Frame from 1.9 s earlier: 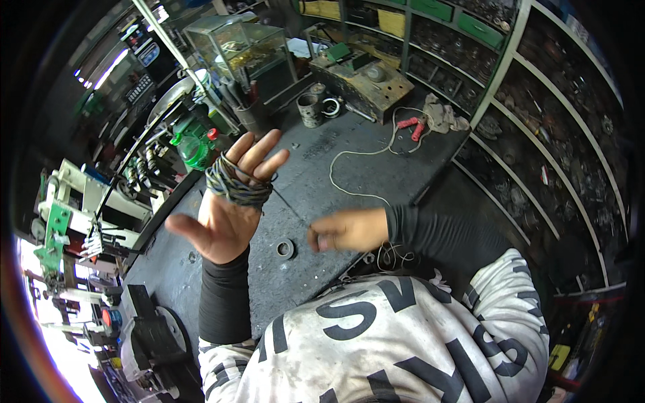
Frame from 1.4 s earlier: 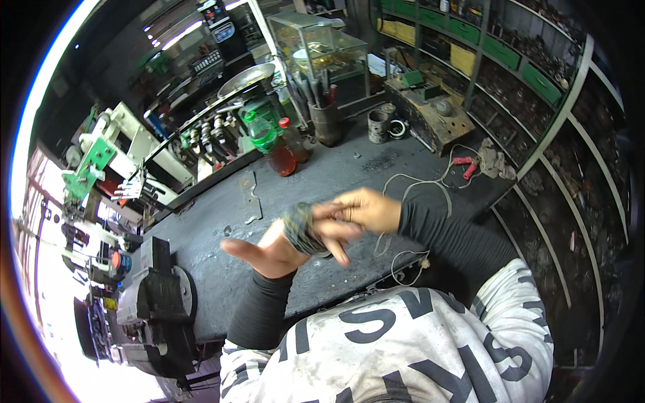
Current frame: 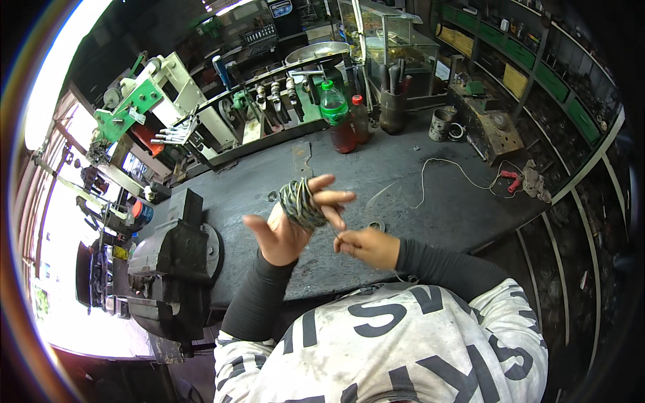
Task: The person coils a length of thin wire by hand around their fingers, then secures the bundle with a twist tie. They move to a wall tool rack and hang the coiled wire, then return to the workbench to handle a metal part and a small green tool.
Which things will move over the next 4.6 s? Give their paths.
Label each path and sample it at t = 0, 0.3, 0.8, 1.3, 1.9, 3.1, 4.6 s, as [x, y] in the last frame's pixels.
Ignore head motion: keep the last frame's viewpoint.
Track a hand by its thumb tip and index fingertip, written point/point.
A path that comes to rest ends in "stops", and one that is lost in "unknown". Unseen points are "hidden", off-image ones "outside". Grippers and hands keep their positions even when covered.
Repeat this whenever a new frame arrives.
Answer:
coil of thin wire: [301, 203] [332, 236] [321, 203] [365, 195] [407, 201] [336, 213] [339, 201]
left hand: [260, 217]/[333, 181] [333, 277]/[350, 235] [299, 229]/[346, 183] [314, 199]/[411, 170] [398, 199]/[439, 200] [323, 194]/[340, 187] [366, 202]/[353, 173]
right hand: [342, 249]/[342, 247] [353, 225]/[354, 220] [356, 257]/[355, 255] [392, 228]/[384, 225] [429, 199]/[412, 204] [373, 250]/[371, 251] [374, 210]/[371, 213]

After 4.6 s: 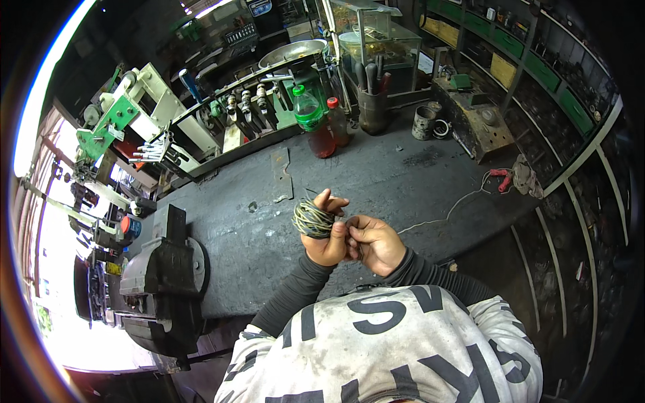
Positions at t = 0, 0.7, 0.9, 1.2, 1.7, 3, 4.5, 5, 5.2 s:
coil of thin wire: [313, 219] [320, 208] [320, 217] [329, 218] [320, 205] [348, 235] [331, 200] [367, 153] [432, 216]
left hand: [340, 220]/[326, 189] [348, 212]/[343, 195] [344, 213]/[335, 187] [342, 222]/[355, 202] [337, 214]/[345, 193] [353, 255]/[370, 237] [341, 218]/[346, 206] [391, 197]/[380, 156] [423, 210]/[426, 231]
right hand: [351, 225]/[348, 228] [362, 218]/[362, 211] [360, 214]/[359, 206] [360, 214]/[360, 216] [362, 211]/[359, 205] [372, 227]/[374, 220] [376, 222]/[375, 217] [398, 233]/[399, 227] [463, 196]/[461, 190]

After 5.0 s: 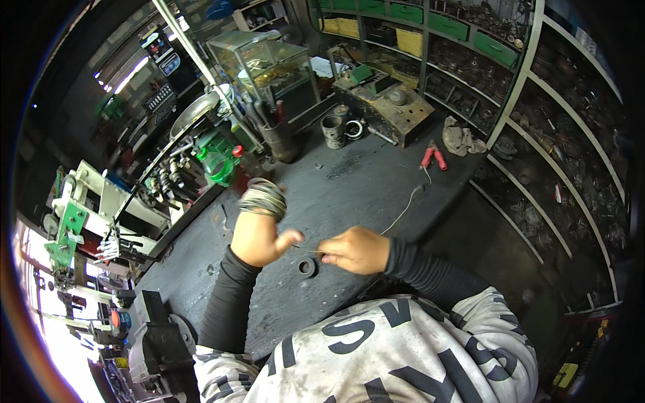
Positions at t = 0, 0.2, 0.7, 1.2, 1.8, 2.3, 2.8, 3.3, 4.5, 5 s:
coil of thin wire: [263, 199] [344, 235] [397, 174] [409, 138] [420, 180] [416, 150] [428, 158] [419, 169] [395, 156] [348, 217]
red battery clamp: [433, 156] [433, 156] [435, 155] [415, 174] [416, 196] [417, 179] [418, 195] [418, 211] [403, 200] [379, 257]
left hand: [293, 235]/[278, 196] [315, 244]/[351, 247] [418, 191]/[393, 193] [429, 126]/[431, 127] [431, 192]/[422, 196] [430, 151]/[430, 158] [434, 171]/[434, 174] [427, 175]/[428, 178] [360, 156]/[376, 142] [348, 246]/[336, 230]
right hand: [325, 258]/[324, 252] [374, 201]/[370, 194] [428, 193]/[424, 190] [419, 193]/[416, 189] [426, 174]/[422, 171] [437, 154]/[412, 151] [445, 169]/[407, 145] [437, 178]/[406, 169] [398, 138]/[390, 149] [350, 187]/[339, 222]

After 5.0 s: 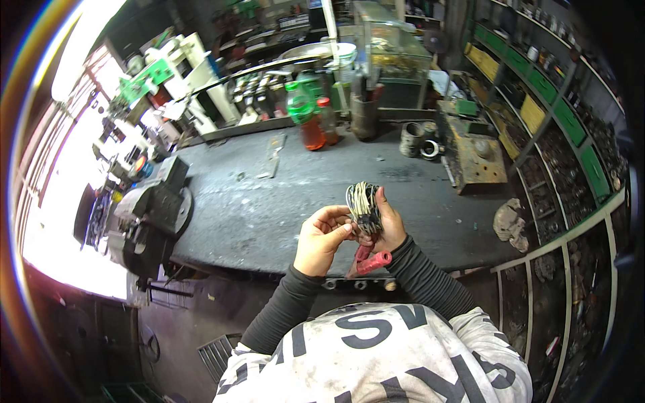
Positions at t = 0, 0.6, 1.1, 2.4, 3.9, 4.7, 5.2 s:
coil of thin wire: [364, 207] [159, 305] [138, 337] outside hidden hidden hidden
red battery clamp: [369, 262] [182, 316] [159, 329] hidden hidden hidden hidden
left hand: [345, 226]/[347, 209] [148, 322]/[146, 317] [123, 361]/[123, 357] outside unknown
right hand: [384, 186]/[355, 205] [150, 291]/[158, 300] [140, 337]/[144, 336] outside unknown

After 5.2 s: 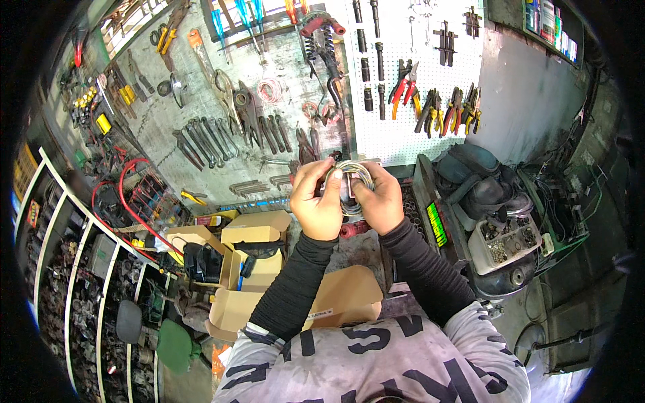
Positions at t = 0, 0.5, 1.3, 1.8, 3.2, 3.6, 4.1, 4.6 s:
coil of thin wire: [350, 187] [326, 118] [320, 24] [316, 26] hidden hidden hidden [317, 27]
red battery clamp: [352, 230] [338, 171] [330, 58] [333, 66] hidden hidden hidden [328, 70]
cardboard box with white label: [341, 297] [341, 297] [341, 297] [341, 297] [335, 294] [326, 261] [323, 254] [345, 269]
left hand: [336, 172]/[331, 161] [330, 131]/[329, 121] [270, 233]/[268, 230] [281, 264]/[280, 262] [312, 316]/[310, 321] [305, 281]/[304, 286] [294, 273]/[307, 281] [427, 291]/[449, 304]
right hand: [356, 183]/[351, 169] [339, 124]/[339, 112] [331, 22]/[334, 15] [326, 26]/[336, 16] [370, 303]/[372, 308] [359, 274]/[360, 279] [352, 287]/[365, 286] [424, 323]/[443, 304]

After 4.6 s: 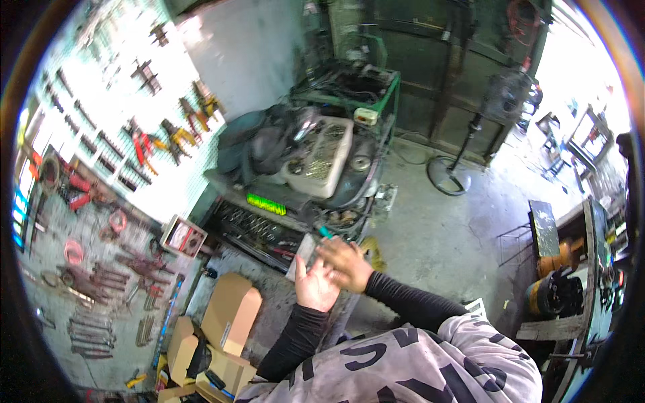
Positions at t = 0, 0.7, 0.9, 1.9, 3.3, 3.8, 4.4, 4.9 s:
round alternator housing with stator: hidden [609, 278] [609, 278] [609, 278] [610, 275] [617, 283] [611, 304] [610, 304]
left hand: [299, 257]/[328, 244] [441, 245]/[437, 230] [420, 229]/[415, 222] [582, 236]/[580, 241] [605, 269]/[603, 270] [615, 278]/[614, 279] [610, 300]/[608, 302] [614, 292]/[608, 293]
right hand: [330, 275]/[326, 248] [546, 263]/[541, 259] [528, 327]/[524, 326] [583, 316]/[581, 314] [607, 281]/[603, 289] unknown

